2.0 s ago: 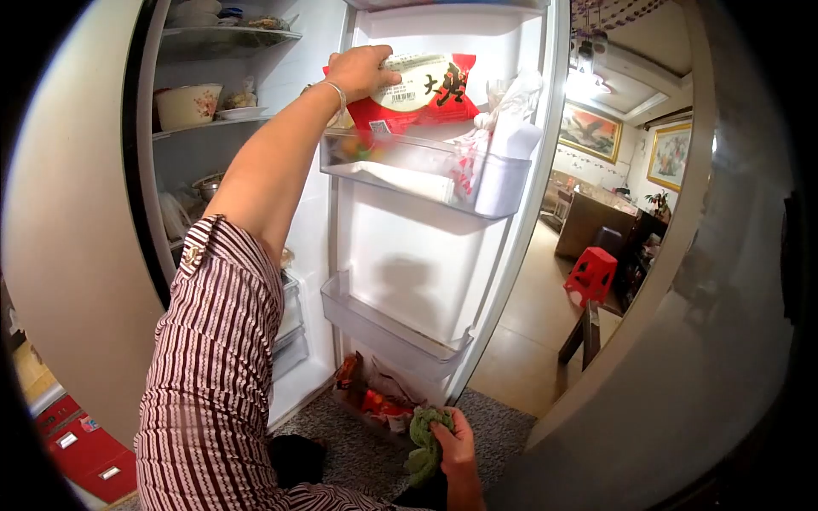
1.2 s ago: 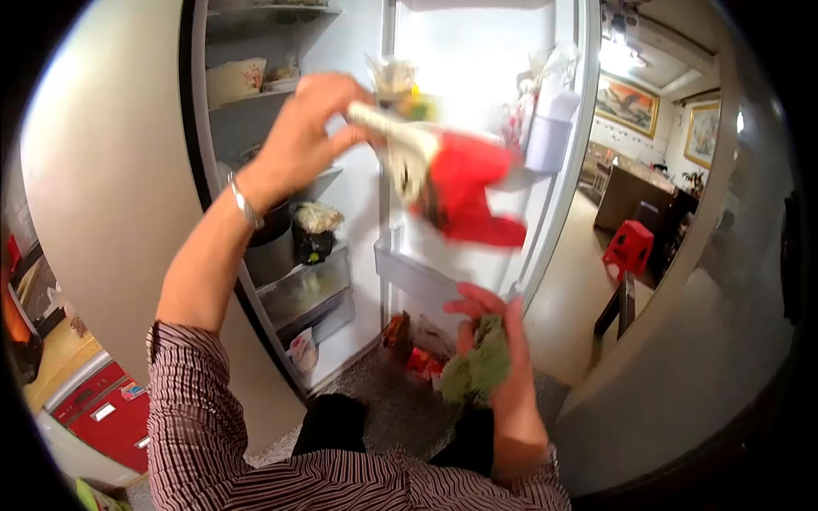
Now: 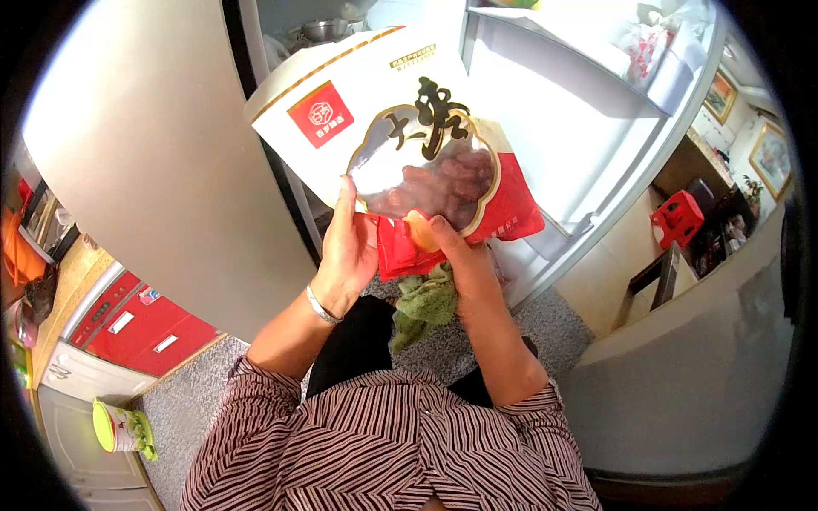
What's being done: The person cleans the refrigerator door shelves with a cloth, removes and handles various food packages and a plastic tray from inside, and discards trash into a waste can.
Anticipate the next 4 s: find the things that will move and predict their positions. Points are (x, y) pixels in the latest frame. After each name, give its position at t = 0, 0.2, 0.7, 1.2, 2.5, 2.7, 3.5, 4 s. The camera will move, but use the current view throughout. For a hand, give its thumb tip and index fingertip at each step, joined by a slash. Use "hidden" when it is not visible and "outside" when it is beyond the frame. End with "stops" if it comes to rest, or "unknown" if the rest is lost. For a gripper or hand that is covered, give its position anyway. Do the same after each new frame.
red and cream bag of dates: (403, 151) (387, 148) (364, 136) (360, 167) (458, 240) (445, 275) (463, 315) (574, 165)
green cleaning cloth: (423, 305) (419, 291) (415, 281) (433, 318) (515, 304) (508, 322) (536, 341) (608, 223)
left hand: (340, 178)/(372, 168) (323, 180)/(360, 168) (304, 180)/(340, 159) (287, 178)/(304, 167) (341, 236)/(332, 202) (418, 316)/(436, 241) (435, 288)/(434, 265) (551, 124)/(543, 115)
right hand: (434, 221)/(432, 198) (426, 218)/(423, 196) (412, 212)/(409, 193) (426, 285)/(421, 263) (512, 265)/(516, 259) (499, 278)/(503, 270) (515, 297)/(513, 299) (609, 170)/(614, 177)

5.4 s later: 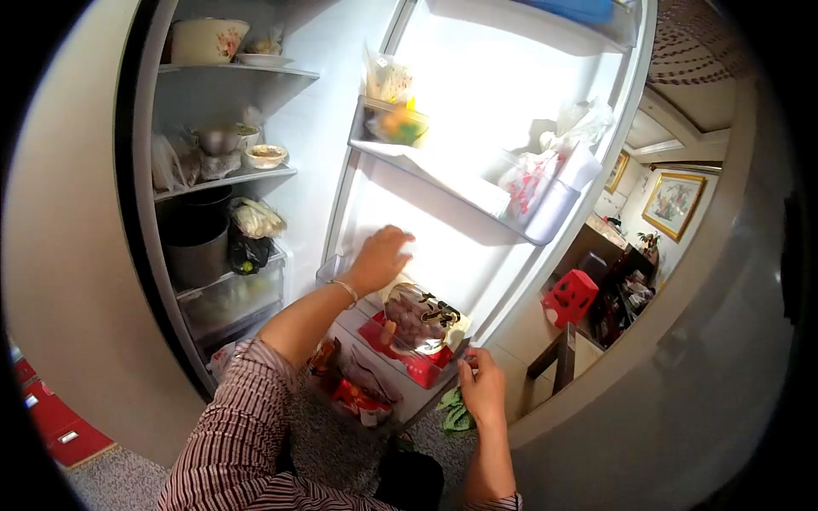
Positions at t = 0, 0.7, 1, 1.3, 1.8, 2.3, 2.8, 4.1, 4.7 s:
green cleaning cloth: (455, 409) (452, 424) (448, 427) (441, 427) (432, 435) (370, 438) (359, 436) (429, 422) (432, 427)
clear bag of dark sauce: (386, 89) (397, 92) (404, 82) (421, 60) (409, 53) (391, 317) (364, 295) (367, 261) (355, 274)
left hand: (407, 255)/(410, 237) (383, 79)/(377, 76) (383, 61)/(387, 65) (394, 27)/(394, 28) outside/(378, 1) (338, 259)/(349, 263) (341, 233)/(347, 238) (344, 237)/(346, 237) (345, 235)/(337, 234)
right hand: (463, 362)/(470, 353) (452, 383)/(453, 383) (450, 383)/(452, 380) (446, 384)/(448, 381) (432, 382)/(433, 372) (387, 366)/(388, 351) (352, 386)/(378, 356) (450, 383)/(454, 371) (450, 387)/(448, 379)

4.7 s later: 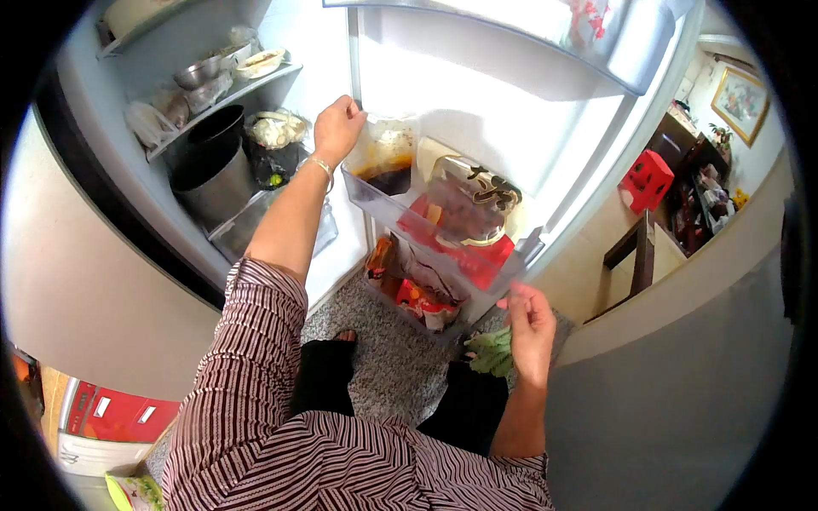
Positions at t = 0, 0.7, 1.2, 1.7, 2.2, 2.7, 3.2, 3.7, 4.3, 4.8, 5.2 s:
green cleaning cloth: (491, 351) (492, 365) (493, 360) (491, 367) (431, 431) (426, 475) outside outside (297, 496) (237, 488) (228, 488)
clear bag of dark sauce: (385, 158) (369, 154) stops
yellow and green food packet: outside outside outside hidden (288, 113) (468, 340) (529, 501) outside (307, 427) (203, 437) (206, 475)
left hand: (364, 115)/(354, 116) outside outside unknown
right hand: (514, 298)/(513, 286) (518, 309)/(515, 300) (516, 308)/(513, 299) (515, 314)/(510, 307) (449, 370)/(452, 340) (468, 422)/(534, 360) outside/(574, 506) outside (303, 454)/(323, 413) (225, 461)/(180, 424) (273, 442)/(244, 406)

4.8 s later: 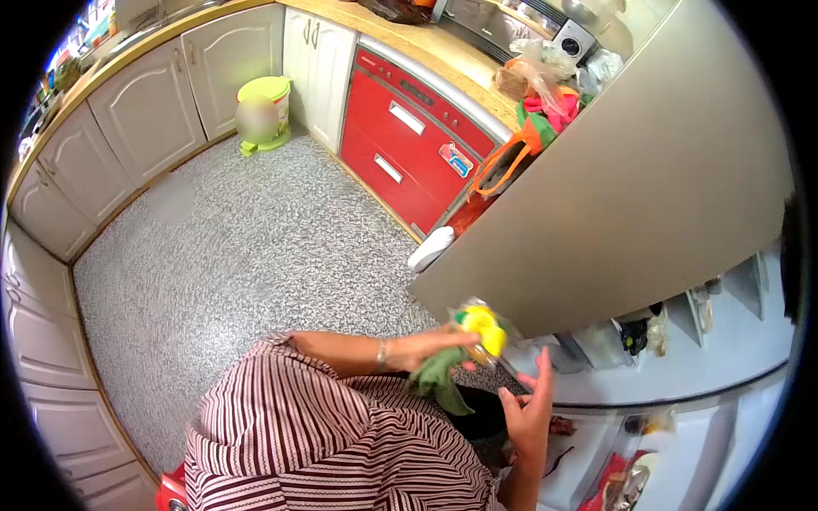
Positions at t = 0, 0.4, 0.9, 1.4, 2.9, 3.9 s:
green cleaning cloth: (440, 378) (367, 307) (485, 88) (549, 413) outside outside
yellow and green food packet: (481, 331) (363, 269) (470, 46) (469, 36) stops
left hand: (477, 335)/(482, 338) (375, 266)/(375, 266) (497, 41)/(487, 42) (593, 389)/(594, 391) unknown
right hand: (504, 392)/(545, 351) (497, 417)/(524, 387) (492, 430)/(517, 404) (515, 429)/(571, 401) outside/(535, 508) outside

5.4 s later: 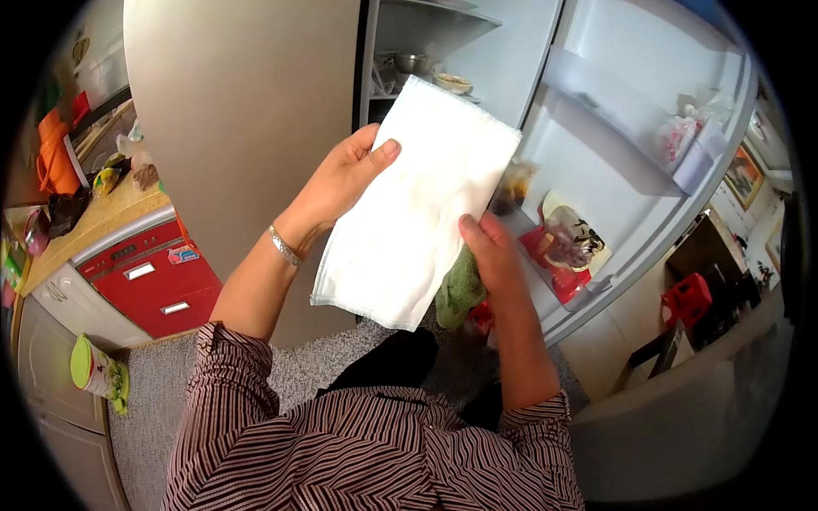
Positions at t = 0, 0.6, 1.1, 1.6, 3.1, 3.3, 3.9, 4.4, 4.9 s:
green cleaning cloth: (459, 290) (462, 275) (454, 294) (393, 323) (487, 321) (480, 305) (452, 307) (428, 307) (414, 333)
folded white cloth: (415, 204) (460, 215) (443, 242) (253, 238) (473, 257) (469, 242) (437, 244) (397, 230) (357, 264)
silver freezer door: (243, 141) (243, 141) (243, 141) (243, 141) (269, 164) (248, 193) (168, 303) (123, 234) (126, 281)
left hand: (400, 145)/(409, 150) (398, 217)/(419, 200) (384, 217)/(406, 203) (223, 264)/(232, 262) (343, 279)/(341, 268) (318, 333)/(318, 316) (239, 414)/(242, 393) (208, 425)/(198, 415) (313, 367)/(269, 311)
right hand: (462, 219)/(450, 219) (471, 225)/(469, 221) (459, 231)/(457, 216) (388, 274)/(379, 276) (494, 277)/(497, 264) (493, 259)/(493, 250) (468, 256)/(462, 250) (434, 252)/(427, 233) (400, 283)/(387, 262)

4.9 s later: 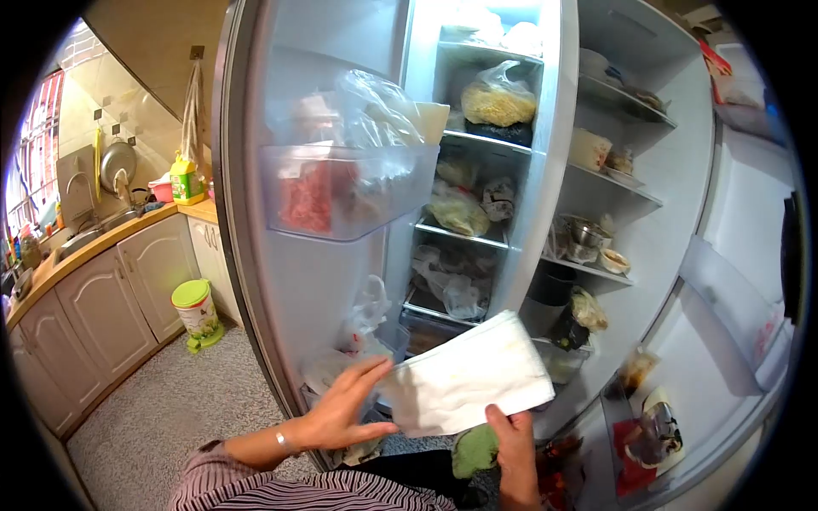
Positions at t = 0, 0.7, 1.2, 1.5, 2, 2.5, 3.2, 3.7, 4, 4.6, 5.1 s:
green cleaning cloth: (476, 450) (475, 430) (460, 451) (456, 460) (438, 452) (461, 375) (412, 354) (429, 375) (507, 469) outside outside
folded white cloth: (467, 378) (440, 381) (424, 405) (415, 422) (446, 389) (434, 305) (365, 319) (392, 321) (392, 321) (392, 321) hidden
silver freezer door: (320, 249) (320, 249) (320, 249) (320, 249) (320, 249) (320, 249) (320, 249) (320, 249) (333, 277) (381, 288) (457, 251)
white plastic bag with red print: (358, 335) (358, 335) (358, 335) (358, 335) (358, 335) (363, 366) (356, 359) (353, 360) (351, 361) (351, 361) hidden
left hand: (390, 423)/(390, 370) (427, 386)/(428, 373) (416, 422)/(423, 402) (407, 427)/(428, 369) (415, 390)/(418, 372) (373, 347)/(369, 327) (349, 352)/(345, 351) (370, 354)/(378, 325) (254, 306)/(233, 278) (318, 340)/(303, 304) (487, 369)/(507, 360)
right hand: (489, 409)/(489, 390) (462, 412)/(496, 365) (455, 432)/(461, 421) (455, 440)/(456, 433) (439, 428)/(453, 398) (455, 318)/(460, 306) (384, 316)/(385, 314) (409, 330)/(420, 314) (496, 425)/(502, 416) (529, 475)/(527, 467) (557, 484)/(555, 478)

